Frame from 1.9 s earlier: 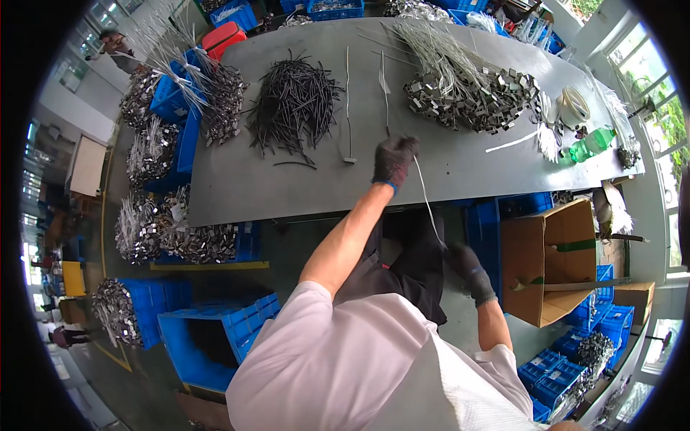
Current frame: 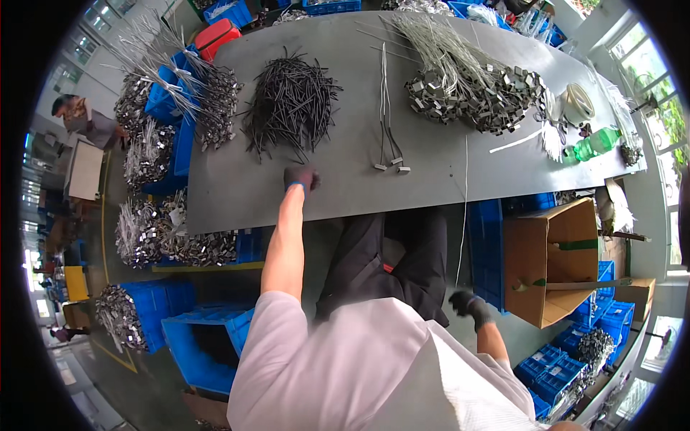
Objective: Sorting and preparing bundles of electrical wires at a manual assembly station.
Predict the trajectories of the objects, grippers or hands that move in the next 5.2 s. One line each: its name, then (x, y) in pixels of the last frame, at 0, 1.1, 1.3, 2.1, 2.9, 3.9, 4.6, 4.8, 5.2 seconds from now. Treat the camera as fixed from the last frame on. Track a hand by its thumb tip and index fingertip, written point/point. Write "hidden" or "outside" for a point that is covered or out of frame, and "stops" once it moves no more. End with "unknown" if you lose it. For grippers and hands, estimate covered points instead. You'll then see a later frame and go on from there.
metal strip with clip end: (465, 215) (443, 126) (407, 104) (390, 104) (390, 104) hidden hidden hidden hidden
metal strip with clip end: hidden hidden hidden (488, 132) (466, 203) (412, 90) (395, 101) stops
black sleeve tube: (303, 164) (444, 165) (418, 142) (399, 135) hidden hidden hidden hidden hidden
black sleeve tube: hidden (348, 146) (348, 146) (331, 147) (416, 148) (421, 134) (405, 133) stops
left hand: (315, 165)/(316, 167) (448, 192)/(446, 192) (433, 179)/(431, 180) (344, 159)/(341, 163) (432, 153)/(431, 156) (433, 173)/(433, 174) (405, 148)/(407, 159) (338, 154)/(332, 165) (307, 164)/(300, 167)
right hand: (454, 299)/(453, 299) (453, 207)/(462, 193) (437, 168)/(444, 158) (484, 148)/(485, 153) (453, 289)/(453, 286) (434, 161)/(435, 161) (441, 146)/(443, 144) (483, 145)/(502, 138) (494, 135)/(496, 139)

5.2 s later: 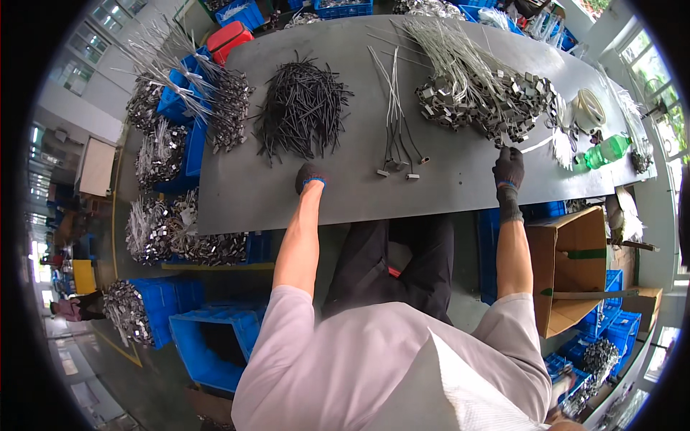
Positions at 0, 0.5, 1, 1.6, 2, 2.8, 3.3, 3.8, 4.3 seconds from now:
metal strip with clip end: (500, 140) (487, 241) (455, 208) (446, 117) hidden hidden hidden hidden hidden
metal strip with clip end: hidden hidden hidden hidden hidden (502, 164) (511, 167) (484, 254) (454, 216)
black sleeve tube: (305, 167) (356, 161) (401, 129) (457, 175) hidden hidden hidden hidden hidden
black sleeve tube: hidden hidden hidden hidden hidden (342, 152) (366, 146) (421, 161) (388, 118)
left hand: (322, 169)/(315, 171) (364, 169)/(366, 171) (429, 136)/(432, 141) (460, 204)/(462, 204) (407, 159)/(403, 159) (347, 166)/(346, 167) (383, 165)/(385, 167) (436, 169)/(437, 171) (421, 136)/(424, 136)
right hand: (506, 147)/(508, 150) (476, 327)/(478, 326) (467, 289)/(468, 286) (462, 208)/(468, 192) (467, 157)/(480, 145) (478, 193)/(493, 198) (478, 184)/(478, 184) (458, 337)/(457, 335) (464, 301)/(464, 299)

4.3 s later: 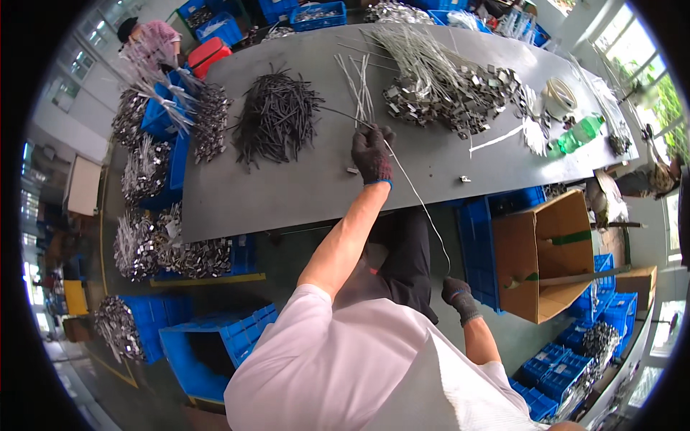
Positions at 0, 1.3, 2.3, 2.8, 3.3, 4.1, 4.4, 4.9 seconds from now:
metal strip with clip end: (470, 149) (470, 149) (447, 229) (430, 189) (422, 182) (417, 183) (389, 121) hidden
black sleeve tube: hidden hidden (281, 143) (326, 155) (333, 111) (328, 116) (401, 149) hidden
left hand: (377, 128)/(379, 128) (361, 152)/(358, 155) (298, 156)/(290, 156) (349, 159)/(351, 160) (367, 124)/(368, 123) (351, 123)/(353, 121) (414, 174)/(415, 173) (353, 154)/(345, 156)
right hand: (446, 288)/(447, 286) (426, 152)/(431, 147) (451, 319)/(449, 317) (444, 272)/(442, 270) (449, 274)/(449, 272) (442, 265)/(442, 263) (424, 195)/(426, 188) (443, 139)/(463, 131)

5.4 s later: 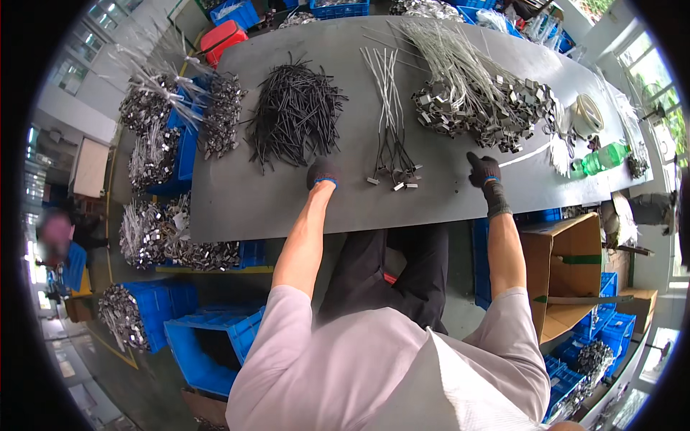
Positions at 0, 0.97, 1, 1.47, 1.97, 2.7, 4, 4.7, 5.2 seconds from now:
metal strip with clip end: (482, 149) (433, 210) (434, 211) (422, 173) (394, 114) hidden hidden hidden hidden
metal strip with clip end: hidden hidden hidden hidden hidden (473, 143) (440, 225) hidden hidden
black sleeve tube: (319, 153) (377, 126) (372, 124) (411, 150) (407, 151) hidden hidden hidden hidden
black sleeve tube: hidden hidden hidden hidden hidden (295, 157) (406, 147) hidden hidden
left hand: (331, 167)/(327, 170) (409, 145)/(412, 148) (403, 141)/(407, 144) (425, 171)/(426, 176) (415, 174)/(416, 180) (309, 162)/(304, 167) (426, 164)/(424, 173) (393, 163)/(392, 173) (334, 155)/(324, 158)
right hand: (469, 158)/(472, 164) (456, 291)/(454, 289) (458, 294)/(457, 291) (448, 271)/(446, 265) (423, 182)/(433, 163) (464, 163)/(461, 163) (458, 307)/(457, 305) (441, 176)/(446, 160) (477, 162)/(476, 167)

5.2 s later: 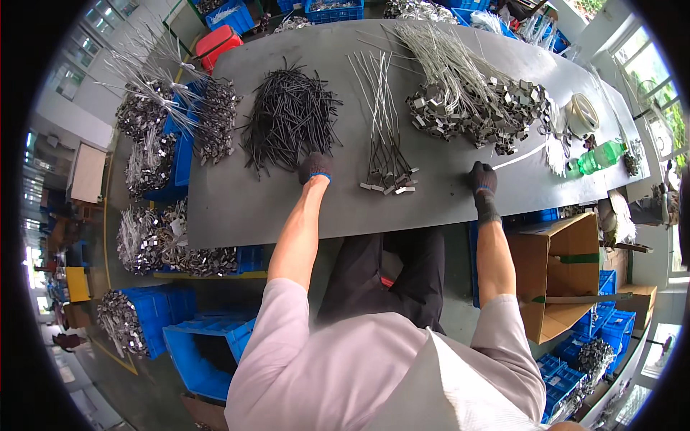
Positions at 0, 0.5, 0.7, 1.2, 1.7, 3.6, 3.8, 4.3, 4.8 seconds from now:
metal strip with clip end: (515, 159) (473, 233) (456, 210) (438, 224) (402, 125) hidden hidden hidden hidden
metal strip with clip end: hidden hidden hidden hidden hidden (438, 206) (434, 222) (417, 166) hidden
black sleeve tube: (310, 149) (342, 163) (391, 157) (380, 141) (418, 164) hidden hidden hidden hidden
black sleeve tube: hidden hidden hidden hidden hidden (395, 157) (357, 132) (425, 182) hidden
left hand: (331, 157)/(321, 161) (348, 172)/(348, 175) (406, 169)/(407, 170) (402, 153)/(404, 159) (429, 195)/(430, 196) (413, 168)/(414, 168) (394, 144)/(395, 142) (441, 209)/(440, 210) (404, 178)/(405, 183)
right hand: (477, 162)/(476, 167) (463, 322)/(464, 320) (449, 298)/(449, 297) (454, 296)/(454, 294) (432, 185)/(441, 171) (452, 299)/(451, 296) (458, 295)/(459, 293) (450, 261)/(452, 256) (435, 181)/(444, 168)

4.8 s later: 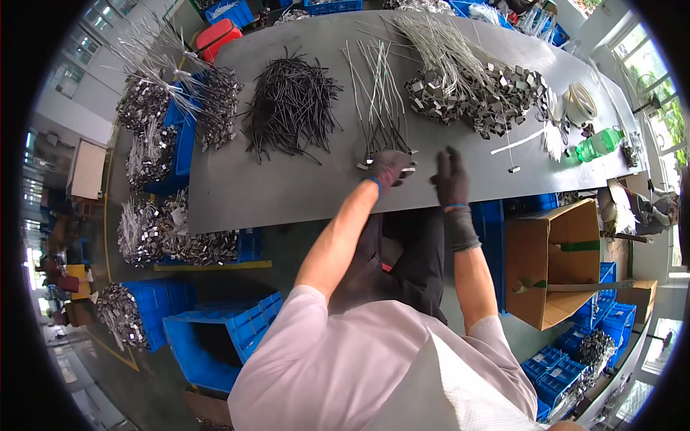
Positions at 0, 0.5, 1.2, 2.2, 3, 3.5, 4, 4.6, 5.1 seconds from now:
metal strip with clip end: (509, 148) (508, 142) (466, 234) (426, 118) hidden hidden hidden hidden hidden
metal strip with clip end: hidden hidden hidden hidden hidden (488, 131) (501, 140) (461, 238) (438, 214)
black sleeve tube: (312, 157) (314, 146) (323, 154) (443, 164) hidden hidden hidden hidden hidden
black sleeve tube: hidden hidden hidden hidden (315, 137) (309, 141) (331, 150) (371, 143) (362, 111)
left hand: (409, 158)/(410, 164) (324, 149)/(319, 152) (336, 161)/(338, 162) (447, 189)/(446, 186) (332, 144)/(323, 146) (328, 152)/(325, 158) (331, 159)/(331, 160) (387, 147)/(388, 150) (402, 130)/(405, 133)
right hand: (440, 162)/(449, 151) (501, 165)/(510, 165) (455, 319)/(454, 321) (452, 221)/(454, 212) (491, 126)/(501, 122) (490, 133)/(494, 139) (494, 158)/(496, 159) (464, 318)/(464, 315) (464, 287)/(465, 287)

